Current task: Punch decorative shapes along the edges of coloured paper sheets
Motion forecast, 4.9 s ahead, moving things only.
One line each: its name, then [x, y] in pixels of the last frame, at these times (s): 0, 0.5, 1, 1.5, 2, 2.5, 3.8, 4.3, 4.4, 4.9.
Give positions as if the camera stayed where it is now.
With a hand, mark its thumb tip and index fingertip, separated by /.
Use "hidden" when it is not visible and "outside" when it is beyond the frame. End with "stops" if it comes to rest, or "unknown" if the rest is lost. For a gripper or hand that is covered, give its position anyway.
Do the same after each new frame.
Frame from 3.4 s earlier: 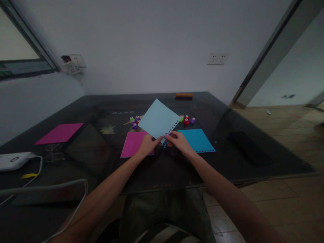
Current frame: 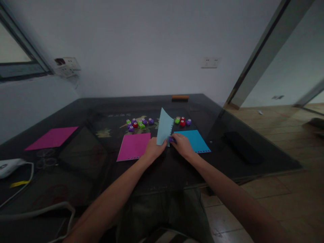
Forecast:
light blue paper sheet: [165, 126] [165, 126] [165, 127] [166, 127] [168, 127] [167, 127] [159, 128] [159, 122] [160, 120] [157, 120]
purple craft punch: [172, 140] [171, 138] [171, 137] [170, 138] [171, 138] [171, 140] [173, 139] [176, 133] [179, 130] [188, 122]
right hand: [172, 141]/[170, 139] [172, 141]/[170, 138] [172, 139]/[170, 136] [172, 141]/[170, 138] [172, 141]/[170, 139] [171, 142]/[170, 139] [172, 142]/[171, 136] [175, 136]/[175, 130] [177, 134]/[177, 128] [186, 124]/[186, 120]

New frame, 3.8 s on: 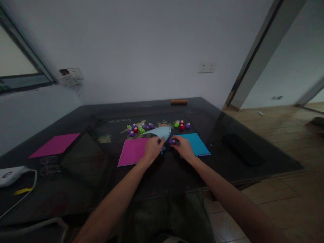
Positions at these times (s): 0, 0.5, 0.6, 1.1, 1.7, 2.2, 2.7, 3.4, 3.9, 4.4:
light blue paper sheet: [159, 132] [159, 126] [160, 124] [157, 124] [162, 127] [170, 133] [178, 132] [179, 131] [185, 135] [194, 141]
purple craft punch: [173, 142] [176, 136] [178, 134] [187, 125] hidden hidden hidden hidden hidden hidden
left hand: [164, 138]/[161, 144] [162, 136]/[162, 139] [162, 136]/[163, 136] [160, 135]/[160, 131] [161, 136]/[160, 130] [170, 140]/[169, 133] [168, 140]/[169, 137] [170, 143]/[171, 138] [173, 141]/[173, 140] [178, 144]/[180, 142]
right hand: [172, 145]/[171, 140] [175, 140]/[175, 134] [176, 137]/[177, 131] [185, 127]/[185, 123] [181, 128]/[180, 124] [186, 129]/[183, 134] [189, 133]/[190, 132] [192, 130]/[193, 130] [196, 132]/[198, 131] [204, 138]/[205, 137]

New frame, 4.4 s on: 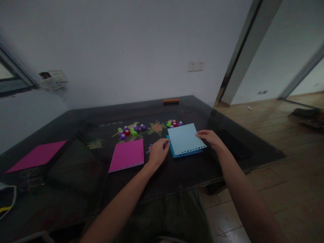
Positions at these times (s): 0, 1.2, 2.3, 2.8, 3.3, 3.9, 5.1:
left hand: [169, 145]/[172, 142] [174, 152]/[173, 145] [173, 152]/[173, 145] [172, 147]/[171, 139] [121, 141]/[124, 139] [126, 152]/[125, 142] [126, 152]/[123, 141]

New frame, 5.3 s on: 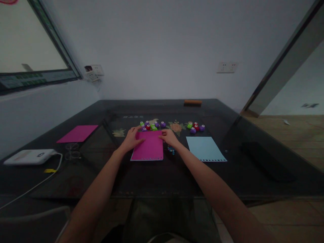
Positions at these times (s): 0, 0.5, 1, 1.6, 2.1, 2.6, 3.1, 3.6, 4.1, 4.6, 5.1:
pink paper sheet: [148, 145] [161, 132] [180, 127] [180, 127] [182, 128] [182, 128] [184, 127] [184, 127] [182, 128] [184, 126] [191, 121]
red craft punch: [148, 128] [148, 128] [148, 128] [148, 128] [148, 128] [148, 128] [148, 128] [148, 128] [148, 124] [148, 125] [172, 142]
left hand: [145, 139]/[143, 128] [152, 134]/[152, 138] [170, 132]/[168, 138] [168, 134]/[167, 136] [169, 135]/[168, 139] [162, 130]/[163, 134] [146, 126]/[146, 124] [149, 129]/[148, 126] [149, 127]/[146, 124] [153, 127]/[151, 124] [173, 141]/[174, 141]

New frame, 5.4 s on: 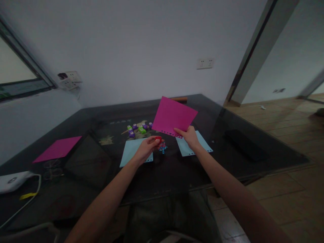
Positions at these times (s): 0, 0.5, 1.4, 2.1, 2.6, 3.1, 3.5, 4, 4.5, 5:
pink paper sheet: [174, 117] [170, 120] [169, 122] [167, 125] stops

